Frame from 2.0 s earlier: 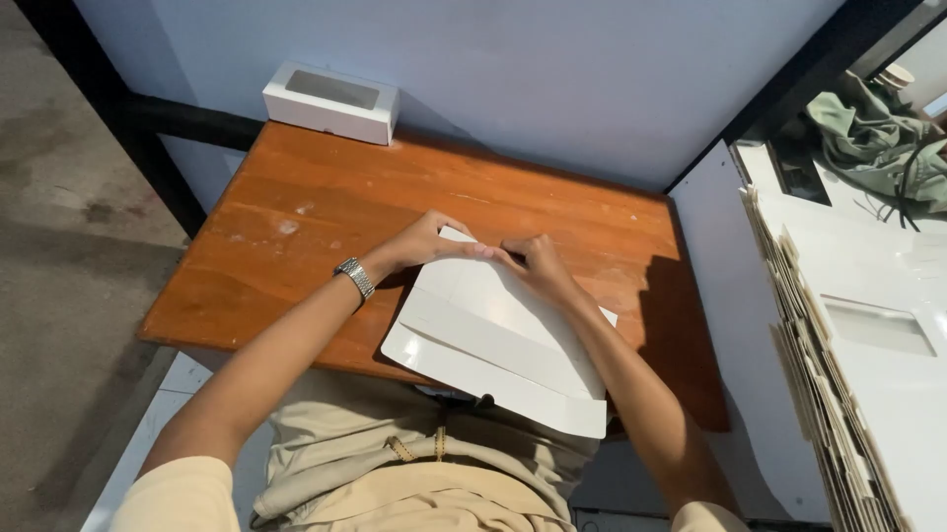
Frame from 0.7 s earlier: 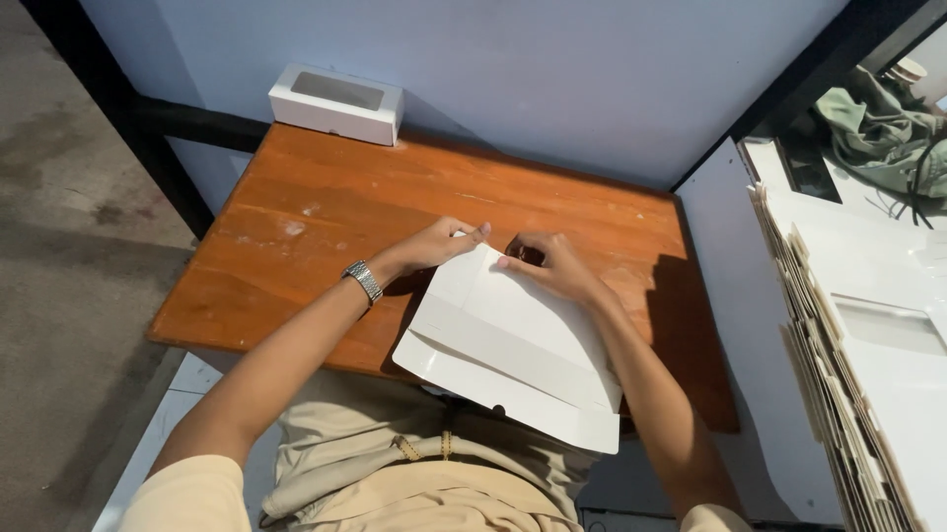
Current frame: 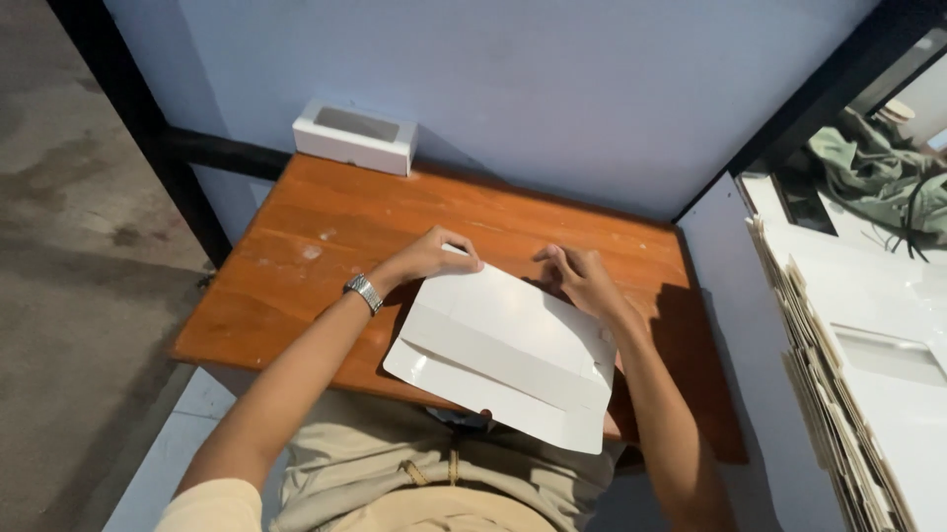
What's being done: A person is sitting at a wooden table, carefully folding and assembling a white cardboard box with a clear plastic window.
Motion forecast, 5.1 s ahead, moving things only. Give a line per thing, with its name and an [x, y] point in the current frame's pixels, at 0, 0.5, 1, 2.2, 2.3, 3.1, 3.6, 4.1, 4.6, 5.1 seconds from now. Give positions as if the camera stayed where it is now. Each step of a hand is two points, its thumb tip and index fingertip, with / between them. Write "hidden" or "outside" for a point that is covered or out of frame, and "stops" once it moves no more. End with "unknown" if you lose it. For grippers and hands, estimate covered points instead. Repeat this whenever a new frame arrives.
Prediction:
white cardboard box blank with clear window: [503, 347] [474, 416] [476, 399] [485, 353] [482, 350] [512, 240] [479, 196] [478, 202] [473, 199] [492, 193]
left hand: [483, 270]/[480, 266] [456, 335]/[468, 334] [475, 314]/[475, 316] [489, 283]/[475, 287] [482, 280]/[470, 286] [433, 182]/[412, 160] [483, 242]/[469, 231] [505, 284]/[489, 258] [480, 263]/[479, 267] [487, 232]/[438, 192]
right hand: [549, 246]/[531, 261] [597, 232]/[613, 199] [592, 230]/[554, 250] [532, 302]/[548, 312] [535, 291]/[555, 310] [590, 232]/[595, 253] [496, 282]/[500, 282] [509, 290]/[520, 231] [500, 279]/[513, 233] [536, 246]/[567, 211]

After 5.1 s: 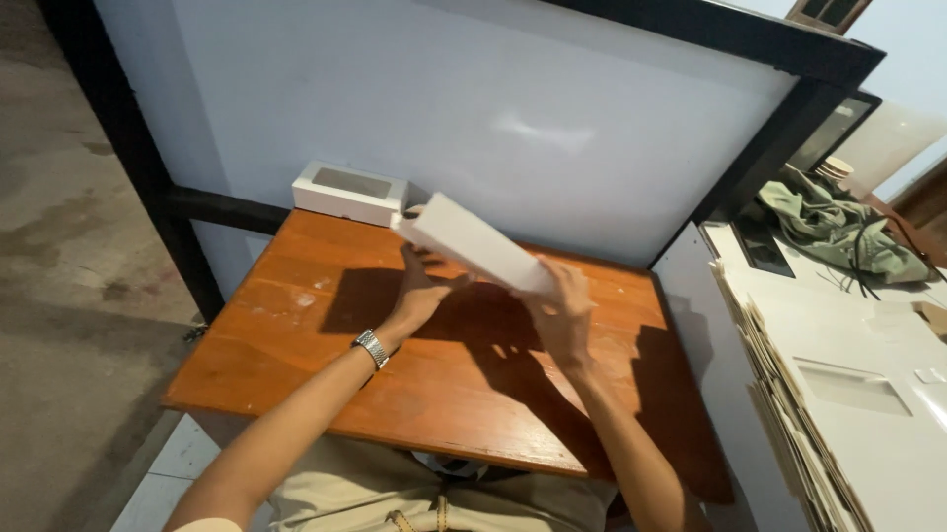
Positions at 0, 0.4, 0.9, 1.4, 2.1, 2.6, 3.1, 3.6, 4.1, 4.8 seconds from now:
white cardboard box blank with clear window: [473, 244] [491, 239] [498, 250] [502, 267] [498, 246] [503, 284] [484, 445] [482, 412] [477, 386] [483, 419]
left hand: [470, 280]/[424, 244] [514, 263]/[522, 253] [482, 271]/[490, 279] [481, 284]/[487, 289] [501, 283]/[479, 297] [454, 259]/[461, 254] [506, 383]/[506, 381] [493, 351]/[484, 354] [460, 318]/[446, 321] [478, 346]/[473, 348]
right hand: [516, 291]/[543, 258] [535, 282]/[548, 266] [550, 285]/[534, 289] [529, 289]/[529, 302] [514, 291]/[511, 290] [671, 259]/[637, 261] [524, 380]/[539, 389] [519, 348]/[530, 368] [529, 335]/[541, 353] [516, 362]/[517, 370]

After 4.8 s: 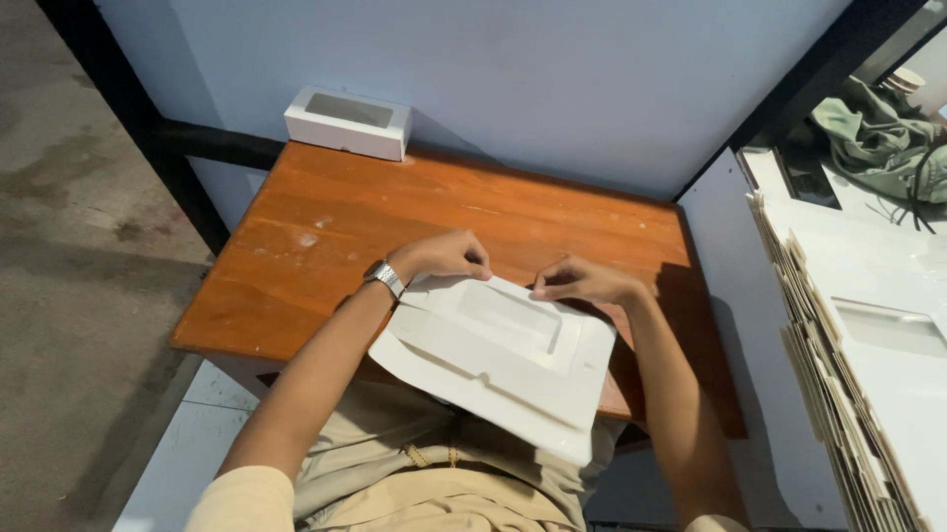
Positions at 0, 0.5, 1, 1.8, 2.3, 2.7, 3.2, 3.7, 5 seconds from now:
white cardboard box blank with clear window: [496, 355] [495, 362] [491, 308] [503, 334] [514, 354] [517, 368] [515, 376] [519, 378] [514, 362]
left hand: [490, 281]/[485, 284] [505, 295]/[504, 295] [485, 256]/[490, 247] [489, 290]/[506, 270] [472, 265]/[469, 268] [478, 277]/[480, 275] [492, 284]/[488, 281] [507, 290]/[499, 288] [513, 258]/[486, 269]
right hand: [530, 298]/[531, 306] [516, 296]/[533, 308] [525, 300]/[516, 256] [565, 271]/[565, 255] [571, 271]/[573, 280] [553, 280]/[569, 292] [535, 286]/[547, 289] [520, 277]/[530, 284] [537, 264]/[554, 278]

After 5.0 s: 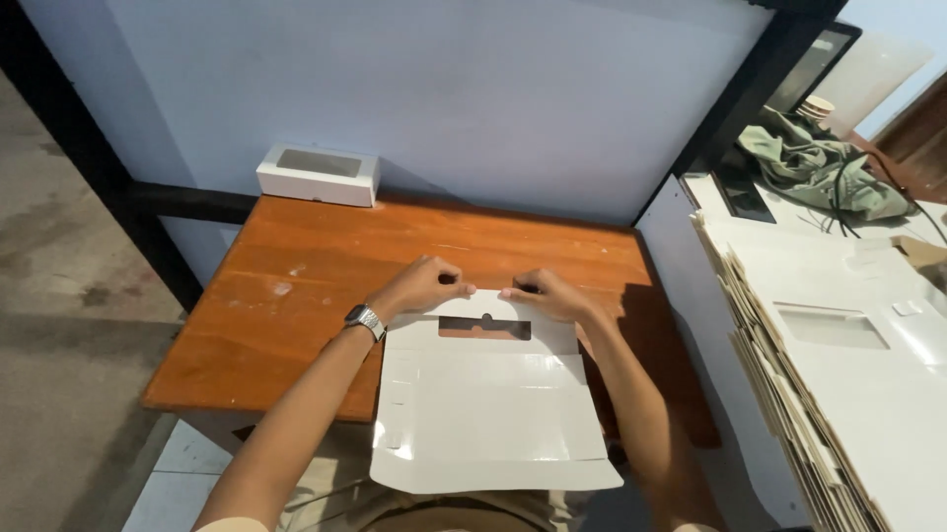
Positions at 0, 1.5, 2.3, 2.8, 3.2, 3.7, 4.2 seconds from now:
white cardboard box blank with clear window: [488, 392] [481, 298] [495, 241] [484, 306] [463, 305] [455, 315] [467, 318]
left hand: [478, 290]/[453, 302] [421, 268]/[415, 237] [436, 240]/[407, 215] [425, 263]/[421, 227] [398, 232]/[396, 203] [401, 235]/[400, 199] [476, 296]/[484, 269]
right hand: [503, 294]/[521, 306] [567, 241]/[561, 243] [573, 250]/[570, 234] [573, 259]/[577, 233] [572, 264]/[573, 251] [550, 271]/[542, 267] [544, 266]/[547, 254]

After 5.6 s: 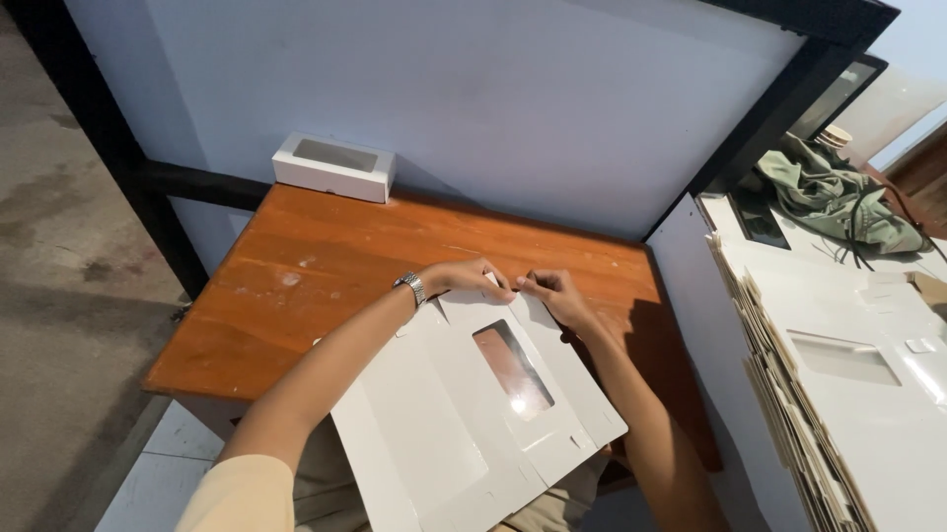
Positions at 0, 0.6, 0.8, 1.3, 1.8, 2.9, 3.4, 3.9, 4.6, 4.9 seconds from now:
white cardboard box blank with clear window: [471, 414] [473, 403] [473, 407] [478, 409] [477, 400] [482, 424] [482, 422] [480, 422] [446, 291] [521, 189]
left hand: [514, 302]/[510, 301] [516, 315]/[508, 310] [514, 308]/[511, 302] [504, 311]/[499, 298] [503, 255]/[489, 286] [503, 339]/[495, 321] [501, 338]/[498, 324] [506, 336]/[496, 332] [518, 267]/[540, 240] [505, 229]/[507, 221]
right hand: [514, 283]/[532, 300] [516, 277]/[531, 293] [514, 290]/[518, 294] [515, 300]/[516, 295] [529, 278]/[528, 293] [536, 318]/[525, 296] [560, 270]/[519, 290] [560, 249]/[511, 298] [536, 283]/[540, 297] [565, 249]/[566, 243]

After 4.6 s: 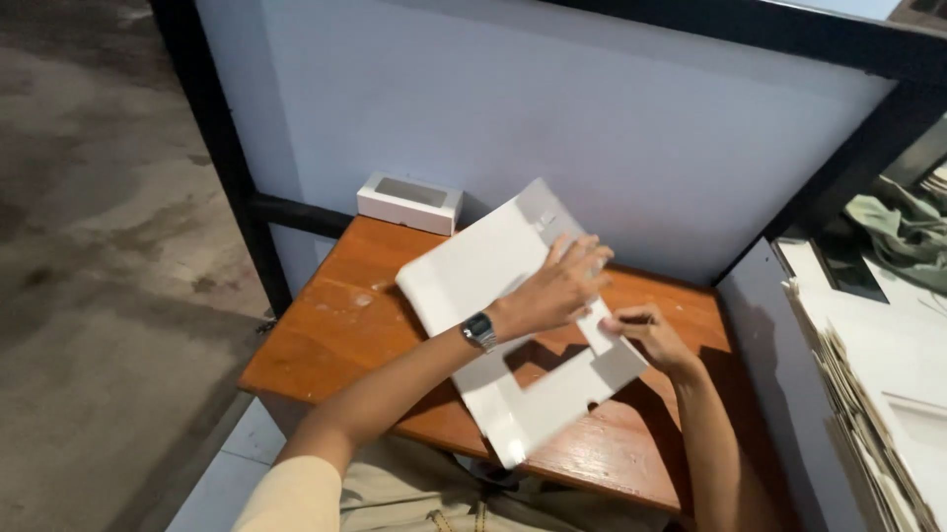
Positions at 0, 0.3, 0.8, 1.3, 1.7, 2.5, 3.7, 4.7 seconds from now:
white cardboard box blank with clear window: [511, 325] [589, 232] [554, 265] [532, 282] [541, 288] [540, 291] [513, 270] [530, 293]
left hand: [584, 307]/[607, 282] [574, 269]/[575, 262] [484, 225]/[480, 231] [490, 238]/[478, 233] [486, 249]/[474, 241] [484, 251]/[470, 246] [475, 229]/[455, 230] [490, 244]/[472, 240]
right hand: [601, 325]/[605, 339] [633, 292]/[634, 286] [616, 300]/[607, 313] [593, 304]/[608, 333] [607, 295]/[617, 330] [607, 296]/[618, 322] [590, 321]/[602, 344] [665, 276]/[618, 290]

